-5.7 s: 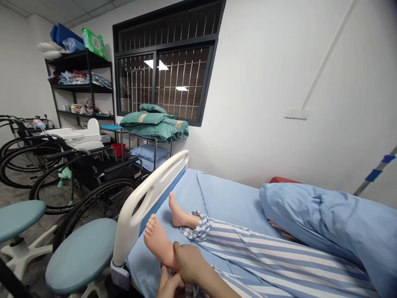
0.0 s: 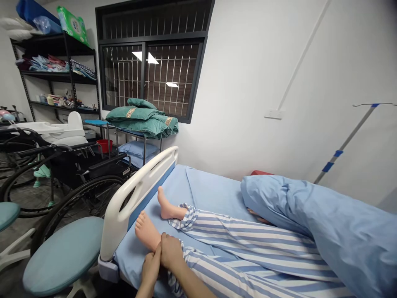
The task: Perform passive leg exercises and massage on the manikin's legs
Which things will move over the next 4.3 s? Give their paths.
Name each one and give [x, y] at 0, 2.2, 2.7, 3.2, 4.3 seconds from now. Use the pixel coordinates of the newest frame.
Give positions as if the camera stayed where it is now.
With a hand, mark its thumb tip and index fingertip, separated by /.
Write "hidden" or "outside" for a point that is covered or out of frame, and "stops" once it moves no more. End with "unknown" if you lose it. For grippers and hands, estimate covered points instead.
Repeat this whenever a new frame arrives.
manikin's foot: [148, 233] [149, 232] [149, 233] [148, 234] [154, 228]
right hand: [162, 248]/[163, 241] [158, 250]/[160, 246] [162, 250]/[162, 242] [166, 249]/[163, 237] [169, 222]/[170, 207]

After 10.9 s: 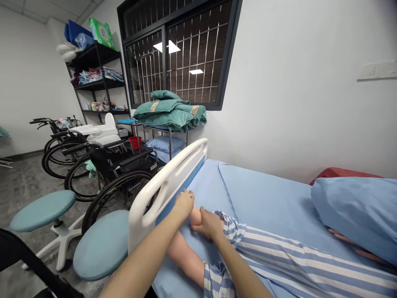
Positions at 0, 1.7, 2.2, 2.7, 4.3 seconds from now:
manikin's foot: [177, 247] [174, 258] [174, 259] [175, 259] [176, 263]
left hand: [189, 200]/[191, 193] [170, 224]/[171, 223] [175, 226]/[174, 229] unknown
right hand: [195, 225]/[201, 216] [180, 275]/[179, 245] [180, 275]/[181, 252] [180, 274]/[181, 248] [179, 275]/[180, 244]

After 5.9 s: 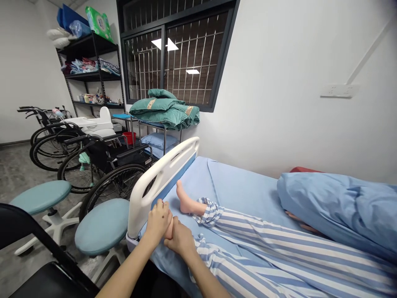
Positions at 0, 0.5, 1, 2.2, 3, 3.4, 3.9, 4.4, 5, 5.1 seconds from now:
left hand: [167, 210]/[167, 205] [170, 211]/[168, 214] [166, 209]/[167, 207] [169, 209]/[164, 207] [171, 208]/[168, 210] [167, 214]/[168, 216] [169, 215]/[171, 218] [171, 210]/[169, 210] [170, 214]/[172, 216] [169, 213]/[171, 213]

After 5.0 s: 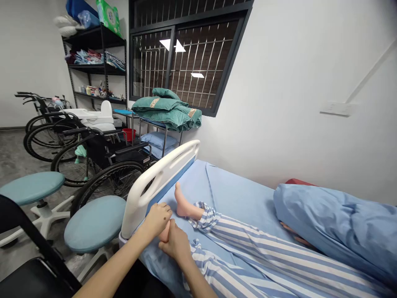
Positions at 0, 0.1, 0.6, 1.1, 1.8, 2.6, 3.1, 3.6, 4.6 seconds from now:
left hand: [167, 217]/[169, 219] [166, 215]/[168, 215] [163, 209]/[159, 201] [165, 208]/[165, 208] [161, 206]/[162, 205] unknown
right hand: [164, 244]/[168, 229] [165, 244]/[168, 230] [166, 244]/[168, 230] [165, 243]/[168, 230] [165, 244]/[168, 231] [165, 245]/[166, 230] [178, 209]/[179, 198] [180, 213]/[183, 205] [178, 213]/[184, 203]

